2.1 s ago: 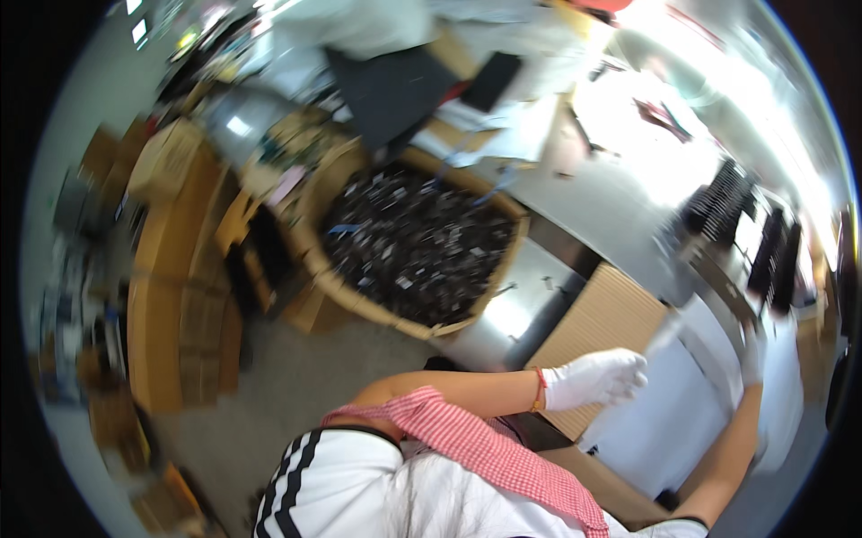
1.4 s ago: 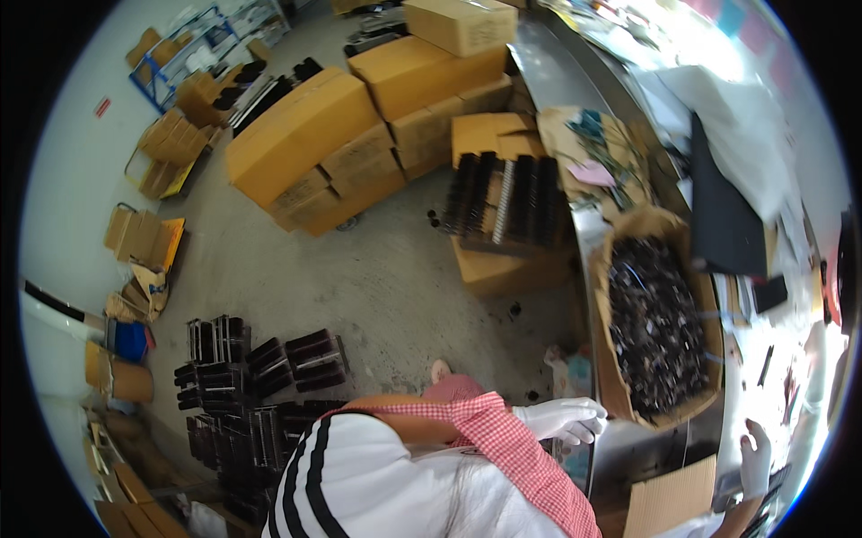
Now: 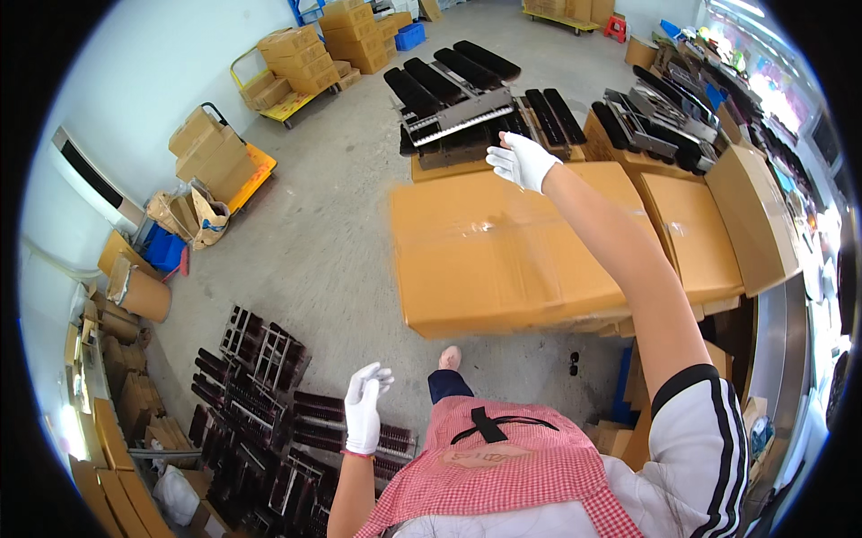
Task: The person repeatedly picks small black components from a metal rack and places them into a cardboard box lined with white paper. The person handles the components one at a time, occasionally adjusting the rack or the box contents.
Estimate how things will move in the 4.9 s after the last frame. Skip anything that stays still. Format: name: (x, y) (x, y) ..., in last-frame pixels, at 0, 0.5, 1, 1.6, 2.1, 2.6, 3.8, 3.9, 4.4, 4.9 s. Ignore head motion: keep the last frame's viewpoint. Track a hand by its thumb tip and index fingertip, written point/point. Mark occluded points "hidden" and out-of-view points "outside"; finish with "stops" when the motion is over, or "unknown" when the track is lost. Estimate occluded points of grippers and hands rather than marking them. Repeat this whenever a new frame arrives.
metal rack of dark lenses: (453, 91) (461, 91) (472, 91) (627, 217) (672, 259) (682, 233) (747, 376) (747, 376) hidden hidden
metal rack of dark lenses: (444, 139) (444, 139) (444, 139) (455, 129) (448, 114) (460, 135) outside outside hidden hidden
left hand: (373, 381)/(376, 367) (316, 285)/(321, 278) (370, 178)/(372, 167) (438, 117)/(434, 82) (435, 102)/(439, 74) (433, 126)/(446, 81) outside outside unknown
right hand: (504, 135)/(497, 138) (471, 104)/(486, 118) (504, 125)/(502, 134) (649, 288)/(641, 284) (679, 317)/(669, 311) (689, 290)/(682, 287) outside unknown

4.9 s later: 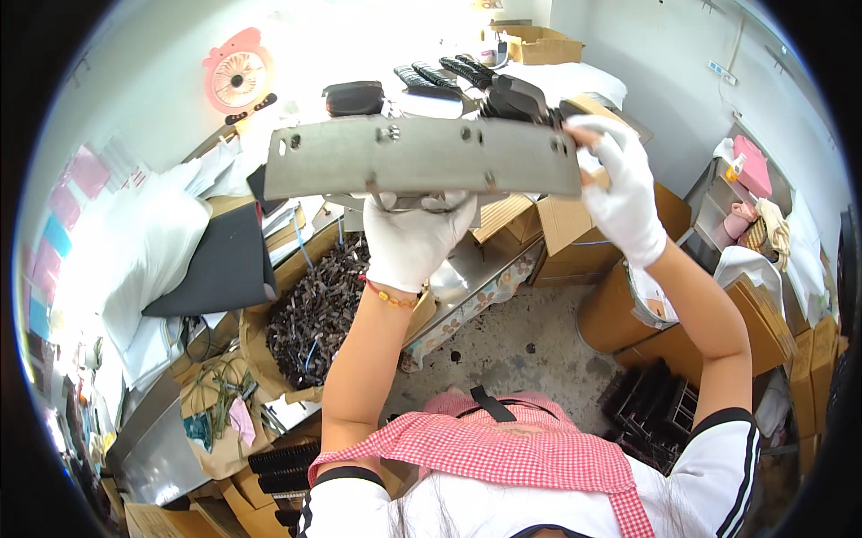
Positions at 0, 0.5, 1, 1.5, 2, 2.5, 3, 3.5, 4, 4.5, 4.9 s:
metal rack of dark lenses: (424, 141) (386, 102) (376, 111) (389, 128) (376, 132) stops
stack of dark lenses: hidden hidden hidden hidden (432, 123) (429, 126) (415, 157) (415, 154) (417, 158) (413, 152) (421, 148)
left hand: (389, 179)/(431, 163) (369, 132)/(396, 132) (359, 134)/(387, 122) (427, 180)/(438, 175) (441, 194)/(438, 181) (427, 174)/(411, 155) (421, 158)/(409, 146) (425, 154)/(422, 156) (422, 163)/(422, 154) (418, 150)/(417, 146) (412, 147)/(412, 143)
right hand: (585, 169)/(573, 133) (435, 49)/(426, 48) (410, 53)/(400, 53) (447, 139)/(443, 130) (442, 146)/(440, 143) (432, 141)/(419, 129) (436, 128)/(422, 116) (425, 125)/(422, 111) (417, 134)/(404, 116) (415, 113)/(405, 101) (418, 114)/(413, 104)

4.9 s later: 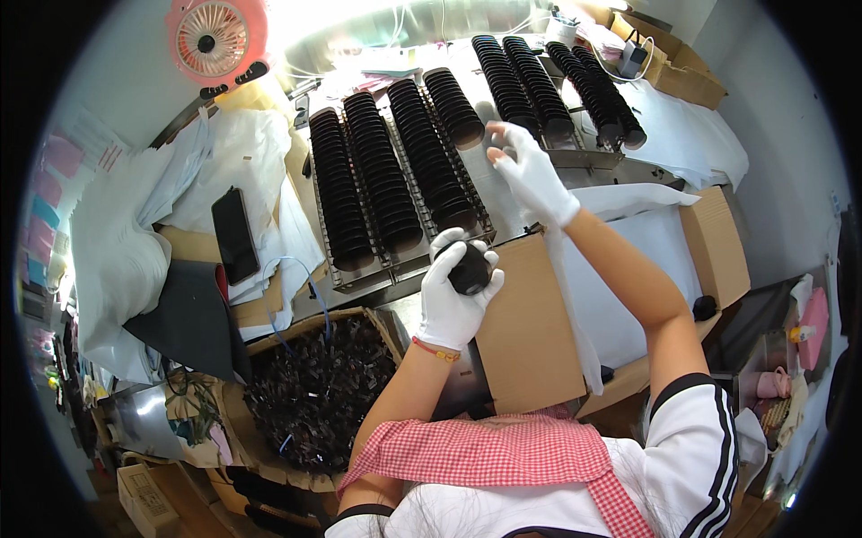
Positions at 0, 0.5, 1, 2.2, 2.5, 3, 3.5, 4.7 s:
stack of dark lenses: (467, 269) (464, 249) (454, 257) (459, 252) (452, 239) (470, 257) (463, 254) (704, 299)
left hand: (456, 244)/(459, 234) (481, 250)/(478, 235) (458, 233)/(464, 216) (479, 254)/(480, 236) (435, 219)/(427, 198) (493, 258)/(480, 250) (490, 254)/(478, 243) (628, 343)/(633, 322)
right hand: (488, 159)/(485, 134) (460, 148)/(443, 123) (467, 150)/(445, 125) (450, 104)/(430, 85) (452, 237)/(429, 195) (427, 99)/(430, 92) (441, 90)/(433, 82) (701, 297)/(696, 278)

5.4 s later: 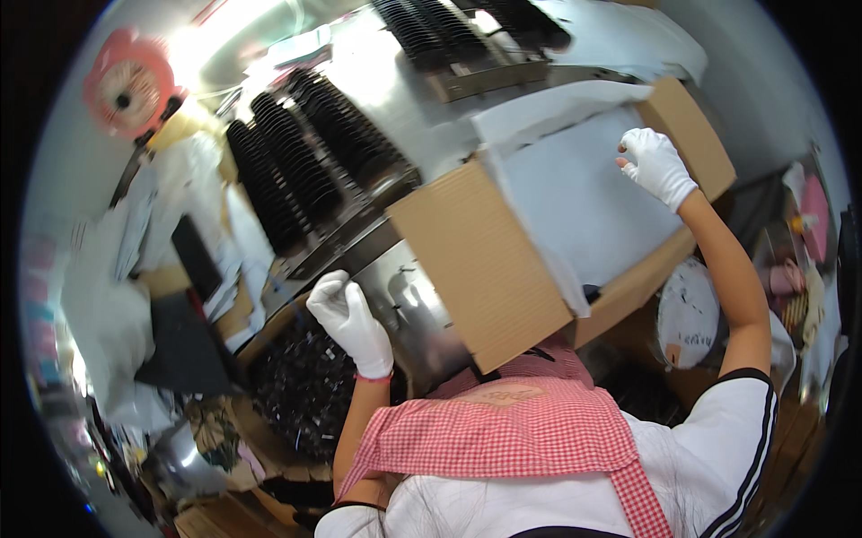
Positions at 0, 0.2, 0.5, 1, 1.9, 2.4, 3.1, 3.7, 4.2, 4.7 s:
stack of dark lenses: hidden (334, 196) (333, 184) (329, 197) (366, 255) (662, 158) (677, 185) stops
dark tinted lens: hidden hidden hidden hidden (304, 278) (439, 298) (615, 265) (612, 265) (591, 296) hidden
left hand: (356, 286)/(340, 276) (318, 274)/(287, 277) (300, 256)/(282, 249) (306, 251)/(293, 234) (308, 269)/(302, 254) (431, 303)/(439, 290) (587, 286)/(571, 274) (433, 322)/(450, 311) (250, 406)/(255, 399) (387, 216)/(363, 189)
right hand: (623, 166)/(625, 155) (443, 195)/(425, 175) (329, 204)/(339, 156) (337, 205)/(302, 184) (373, 265)/(355, 239) (662, 164)/(662, 150) (612, 266)/(611, 241) (603, 247)/(596, 259) (585, 289)/(590, 279) (301, 170)/(313, 128)

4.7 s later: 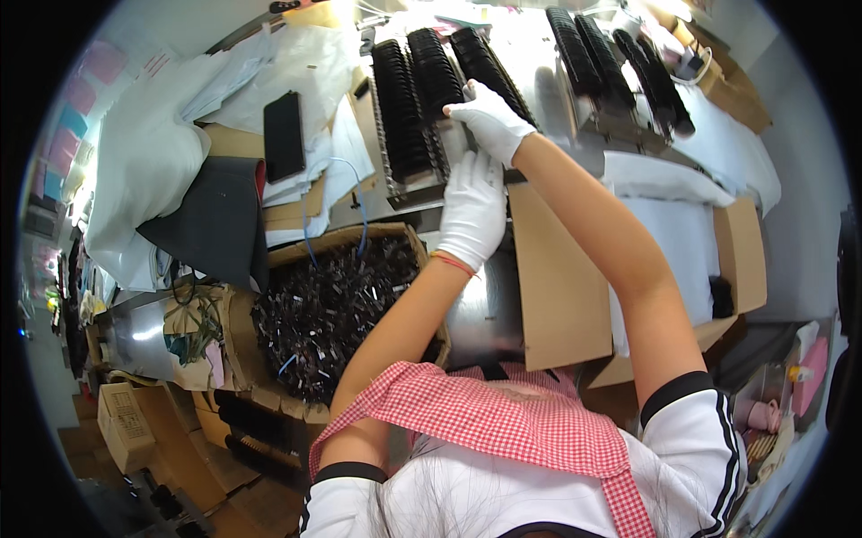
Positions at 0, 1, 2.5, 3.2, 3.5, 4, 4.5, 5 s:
stack of dark lenses: (444, 102) (472, 168) (496, 153) (630, 282) (713, 255) (713, 275) stops
small stack of dark lenses: hidden hidden (444, 126) (617, 311) (514, 285) (393, 320) (528, 296) (530, 317)
left hand: (498, 193)/(490, 159) (463, 146)/(477, 135) (473, 141)/(459, 130) (604, 266)/(618, 272) (525, 266)/(525, 272) (377, 288)/(392, 294) (527, 323)/(522, 308) (522, 340)/(517, 334)
right hand: (445, 112)/(464, 84) (488, 165)/(467, 133) (507, 166)/(490, 151) (600, 294)/(601, 279) (703, 264)/(700, 246) (710, 273)/(710, 273) (537, 299)/(535, 264) (531, 284)/(528, 305)

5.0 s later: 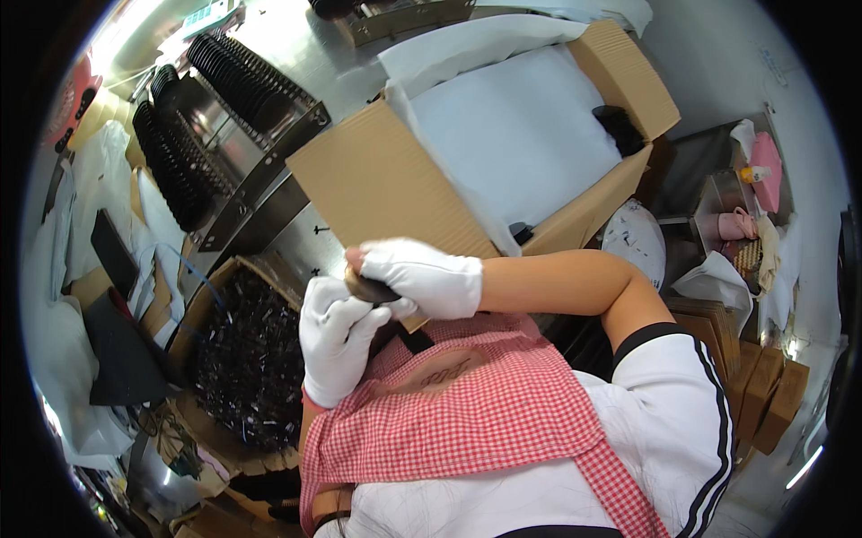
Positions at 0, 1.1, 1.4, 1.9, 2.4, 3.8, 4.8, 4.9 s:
metal rack of dark lenses: (222, 132) (222, 132) (222, 132) (222, 132) (219, 124) (191, 137) stops
small stack of dark lenses: (370, 285) (412, 218) (366, 226) (261, 223) (302, 164) (261, 158) (247, 176) (250, 177)
left hand: (381, 311)/(366, 312) (336, 205)/(390, 171) (291, 228)/(327, 190) (271, 193)/(271, 199) (300, 162)/(283, 146) (250, 142)/(245, 129) (203, 182)/(243, 132) (212, 179)/(264, 131)
right hand: (348, 252)/(360, 276) (485, 153)/(459, 149) (396, 184)/(383, 173) (235, 136)/(223, 124) (182, 101)/(187, 74) (196, 105)/(187, 92) (201, 130)/(171, 136) (242, 174)/(202, 158)

